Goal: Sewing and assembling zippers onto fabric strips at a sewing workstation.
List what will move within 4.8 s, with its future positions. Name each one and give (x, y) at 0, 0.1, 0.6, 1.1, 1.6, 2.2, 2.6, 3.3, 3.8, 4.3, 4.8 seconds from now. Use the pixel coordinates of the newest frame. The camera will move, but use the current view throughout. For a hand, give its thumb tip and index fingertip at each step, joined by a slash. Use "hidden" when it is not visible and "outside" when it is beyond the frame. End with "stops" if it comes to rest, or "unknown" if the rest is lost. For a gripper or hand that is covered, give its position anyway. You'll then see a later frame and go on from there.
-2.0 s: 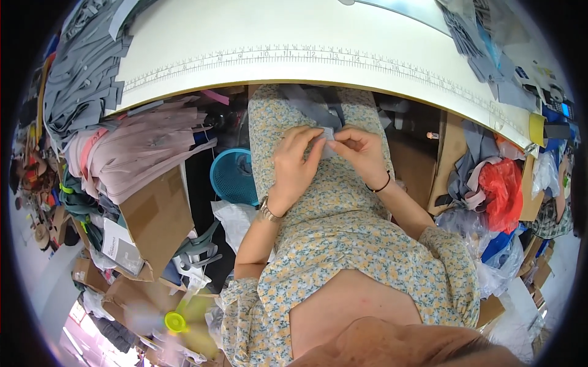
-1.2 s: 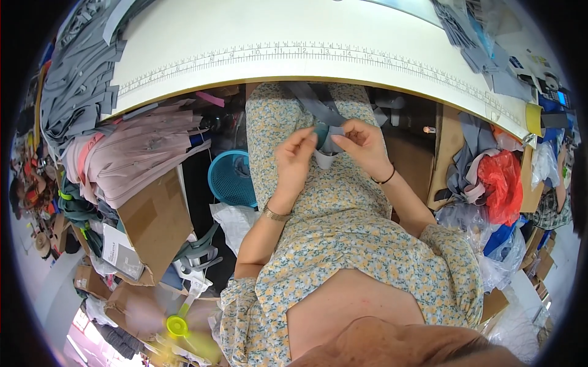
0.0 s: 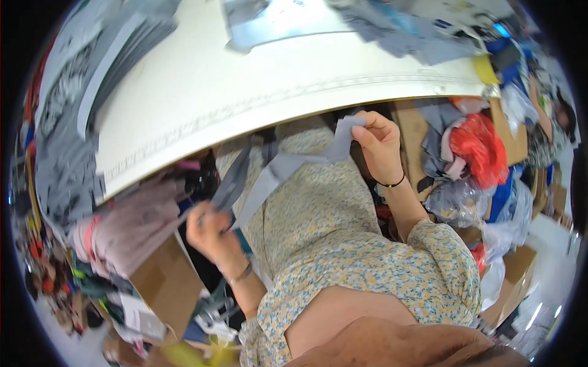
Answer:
gray zipper with attached fabric strip: (239, 174) (222, 184) (247, 164) (242, 163) (250, 169) (251, 166) (263, 135) (279, 146) (278, 149) (283, 147) (285, 146)
small gray fabric piece: (350, 126) (371, 108) (370, 79) (373, 39) stops
left hand: (207, 209)/(207, 204) (167, 241)/(169, 231) (214, 213)/(217, 213) (226, 204)/(227, 202) (236, 205)/(240, 204) (250, 204)/(219, 195) (279, 189)/(276, 177) (290, 191)/(285, 184) (287, 190)/(288, 185) (290, 183)/(286, 176) (293, 193)/(292, 183)
right hand: (354, 128)/(351, 121) (384, 106)/(379, 100) (385, 71)/(382, 68) (387, 60)/(392, 47) (293, 206)/(272, 189) (292, 187)/(286, 186) (293, 198)/(285, 176) (297, 186)/(297, 185) (297, 188)/(296, 186) (300, 182)/(294, 175) (304, 185)/(300, 179)

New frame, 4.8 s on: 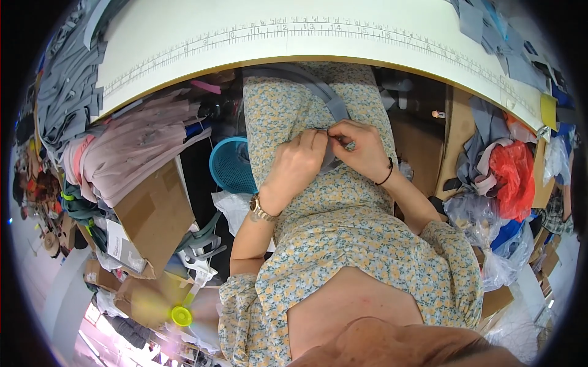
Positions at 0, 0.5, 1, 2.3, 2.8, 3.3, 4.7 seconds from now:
gray zipper with attached fabric strip: (323, 93) (333, 94) (341, 95) (312, 90) (308, 88) (309, 89) (291, 100)
left hand: (318, 146)/(320, 135) (317, 136)/(313, 127) (318, 155)/(319, 147) (311, 140)/(299, 122) (315, 131)/(314, 123) (317, 136)/(316, 131) (300, 136)/(293, 141)
right hand: (332, 141)/(329, 133) (339, 139)/(333, 132) (337, 146)/(334, 140) (333, 134)/(337, 130) (329, 130)/(327, 115) (329, 129)/(326, 118) (326, 134)/(323, 132)

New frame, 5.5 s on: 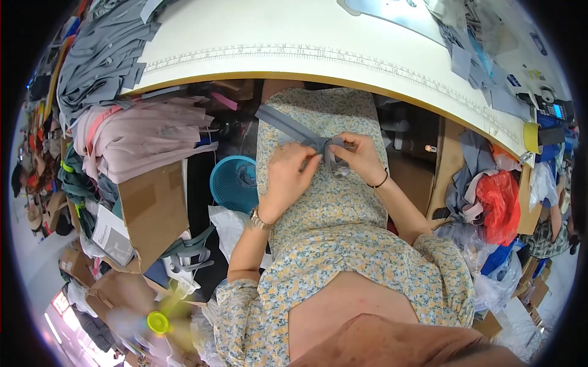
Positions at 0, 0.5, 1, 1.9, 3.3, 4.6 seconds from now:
gray zipper with attached fabric strip: (296, 130) (294, 133) (297, 129) (305, 136) (319, 147) (306, 143)
left hand: (317, 155)/(311, 152) (322, 152)/(326, 143) (315, 145)/(315, 141) (320, 142)/(316, 131) (313, 136)/(307, 134) (332, 171)/(322, 176)
right hand: (330, 149)/(327, 145) (332, 147)/(327, 140) (339, 147)/(334, 137) (349, 143)/(344, 134) (349, 147)/(346, 142) (338, 154)/(335, 149)

